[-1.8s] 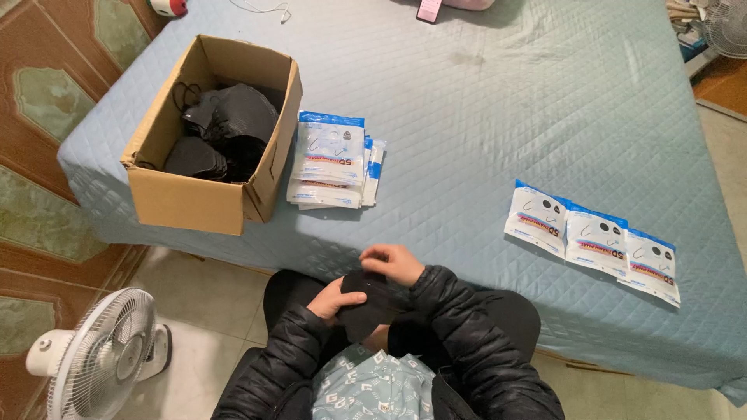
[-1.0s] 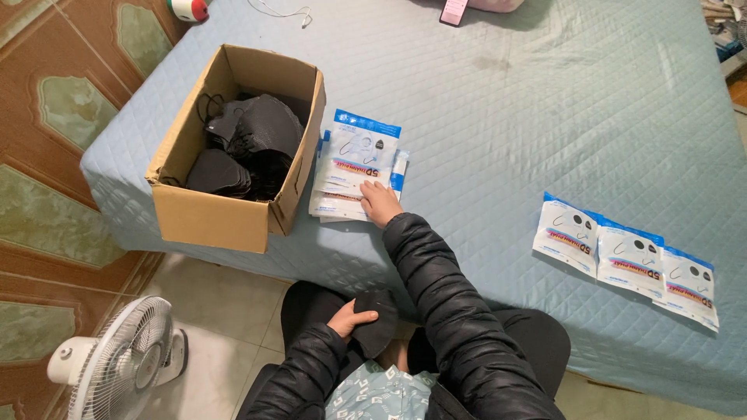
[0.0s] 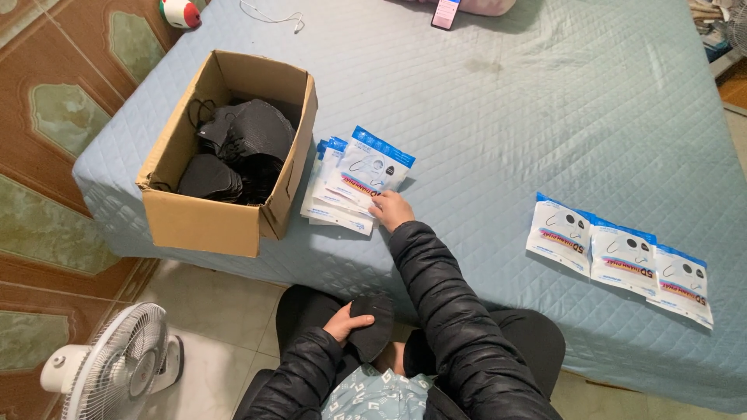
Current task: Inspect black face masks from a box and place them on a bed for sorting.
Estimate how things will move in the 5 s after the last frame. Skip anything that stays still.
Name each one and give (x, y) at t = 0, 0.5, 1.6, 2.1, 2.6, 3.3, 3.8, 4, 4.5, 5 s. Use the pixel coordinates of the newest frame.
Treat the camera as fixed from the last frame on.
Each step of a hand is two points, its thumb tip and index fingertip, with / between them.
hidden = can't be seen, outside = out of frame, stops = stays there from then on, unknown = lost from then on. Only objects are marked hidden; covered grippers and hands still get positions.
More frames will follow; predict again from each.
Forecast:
small stack of black masks: (370, 327) (368, 329) (383, 332) (428, 287) (433, 288) (427, 280) (420, 279) (419, 278) (445, 279) hidden
white and blue mask pouch: (371, 169) (390, 170) (461, 230) (468, 247) (477, 245) (474, 248) (481, 252) (479, 253) (479, 253) (470, 253)
left hand: (374, 318)/(374, 304) (371, 321)/(371, 308) (391, 327)/(384, 314) (436, 282)/(424, 259) (448, 282)/(428, 251) (425, 251)/(407, 243) (423, 252)/(404, 249) (420, 258)/(411, 256) (454, 285)/(443, 261) (449, 260)/(438, 248)
right hand: (369, 207)/(371, 200) (397, 206)/(399, 208) (455, 257)/(457, 259) (452, 280)/(449, 271) (462, 266)/(464, 272) (455, 272)/(455, 272) (453, 275)/(457, 281) (455, 275)/(459, 281) (457, 272)/(459, 276) (449, 278)/(451, 281)

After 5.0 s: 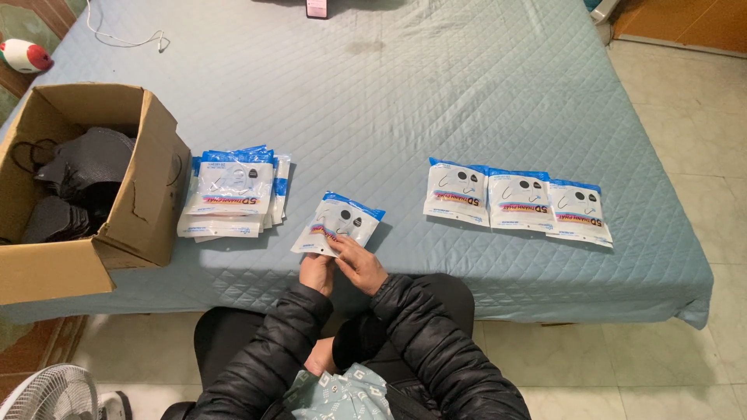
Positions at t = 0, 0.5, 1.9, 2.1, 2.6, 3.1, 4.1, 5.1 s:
white and blue mask pouch: (340, 229) (342, 228) (561, 208) (578, 211) stops
thick stack of black masks: (95, 157) (95, 157) (95, 157) (95, 157) (95, 157) (95, 157) (129, 157) (88, 140)
left hand: (338, 241)/(330, 232) (310, 258)/(306, 249) (317, 322)/(318, 317) (320, 323)/(320, 318) (323, 319)/(324, 315) (319, 318)/(321, 311) (127, 144)/(93, 143) (108, 132)/(88, 139)
right hand: (330, 259)/(336, 261) (336, 258)/(343, 257) (571, 222)/(574, 222) (589, 223)/(591, 224) (563, 240)/(578, 241) (332, 235)/(339, 213) stops

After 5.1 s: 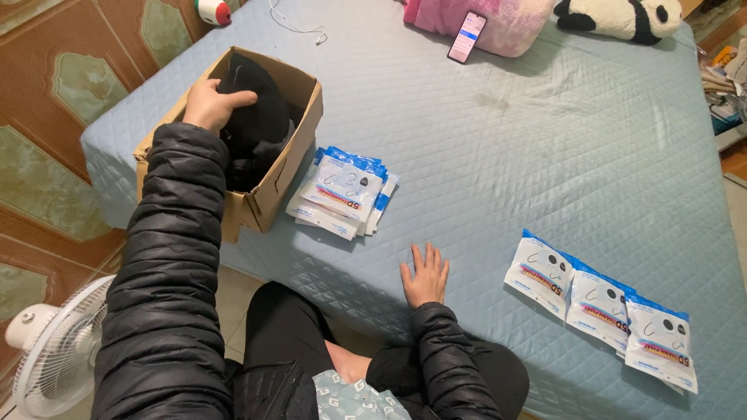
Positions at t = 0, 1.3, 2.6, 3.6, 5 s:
thick stack of black masks: (250, 99) (444, 265) (428, 266) (442, 268) (482, 266)
left hand: (265, 98)/(246, 96) (431, 272)/(417, 225) (423, 274)/(416, 261) (456, 290)/(440, 283) (400, 247)/(396, 232)
right hand: (402, 263)/(414, 245) (446, 276)/(460, 254) (436, 273)/(443, 268) (476, 270)/(444, 259) (507, 262)/(483, 260)

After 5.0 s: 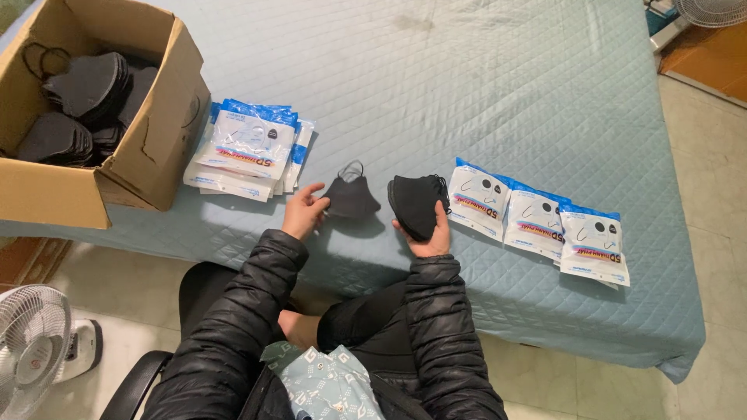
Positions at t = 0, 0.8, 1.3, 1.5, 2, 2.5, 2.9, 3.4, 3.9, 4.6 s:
thick stack of black masks: (417, 205) (409, 215) (414, 222) (413, 223) (405, 221) (400, 224) (395, 223) (398, 223) (397, 224) (403, 226)
black face mask: (351, 197) (350, 215) (350, 212) (350, 212) (350, 212) (350, 212) (350, 212) (350, 212) (350, 212) hidden
left hand: (328, 201)/(323, 186) (329, 214)/(330, 201) (331, 214)/(333, 202) (331, 214)/(333, 202) (332, 214)/(335, 201) (333, 208)/(335, 198) (371, 219)/(365, 202) (368, 219)/(366, 207) (372, 232)/(364, 220) (347, 189)/(348, 179)
right hand: (438, 196)/(416, 198) (433, 210)/(412, 213) (435, 224)/(420, 225) (432, 224)/(418, 224) (421, 224)/(409, 226) (413, 226)/(404, 227) (407, 228)/(400, 228) (409, 226)/(404, 224) stops

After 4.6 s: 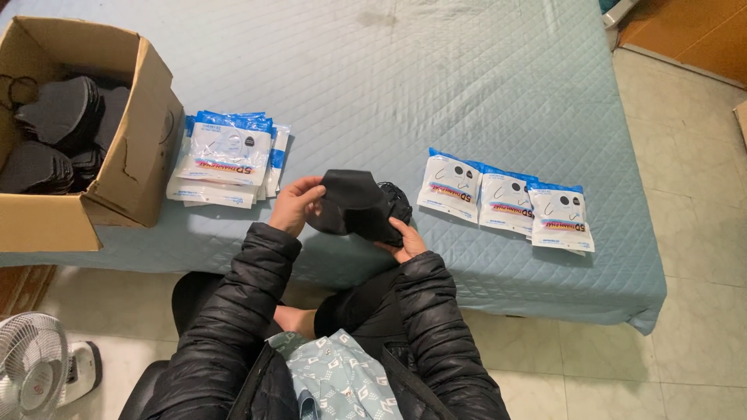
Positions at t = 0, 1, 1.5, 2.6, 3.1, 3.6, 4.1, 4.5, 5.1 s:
black face mask: (349, 198) (333, 215) (329, 215) hidden hidden hidden hidden hidden hidden
black face mask: hidden hidden (351, 213) (332, 213) (330, 213) (320, 203) stops
left hand: (326, 189)/(326, 179) (310, 214)/(311, 203) (321, 205)/(322, 203) (310, 211)/(309, 199) (309, 212)/(308, 202) (325, 208)/(323, 194) (348, 215)/(343, 194) (346, 211)/(346, 200) (352, 220)/(345, 204)
right hand: (390, 217)/(387, 216) (391, 217)/(395, 210) (380, 222)/(385, 212) (400, 210)/(398, 212) (404, 210)/(395, 210) (395, 211)/(386, 212) (386, 212)/(381, 211) stops

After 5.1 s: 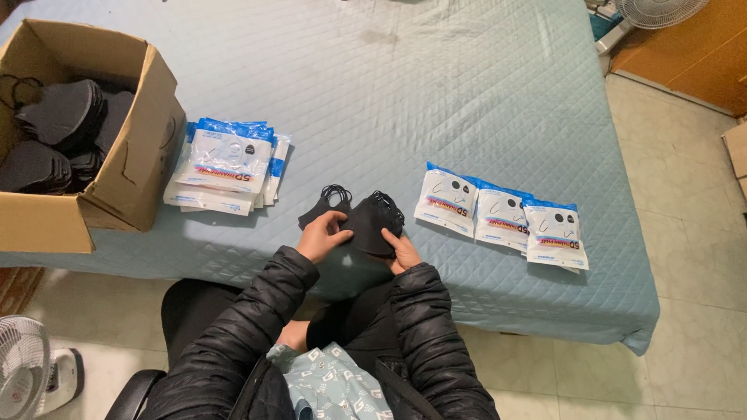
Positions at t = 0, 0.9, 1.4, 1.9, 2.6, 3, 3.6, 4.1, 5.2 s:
thick stack of black masks: (373, 224) (384, 223) (391, 220) (390, 220) (389, 218) (384, 219) stops
black face mask: hidden (353, 220) (330, 222) stops
left hand: (350, 233)/(344, 217) (337, 219)/(340, 208) (308, 221)/(309, 212) (306, 225)/(308, 213) (307, 219)/(302, 207) (327, 208)/(333, 203) (321, 203)/(322, 194) (327, 203)/(325, 196) (352, 216)/(350, 202)
right hand: (381, 224)/(378, 219) (384, 228)/(386, 221) (397, 223)/(397, 221) (399, 223)/(397, 220) (402, 222)/(396, 221) (397, 225)/(392, 224) (395, 225)/(391, 223) (394, 225)/(389, 222) (385, 227)/(384, 221)

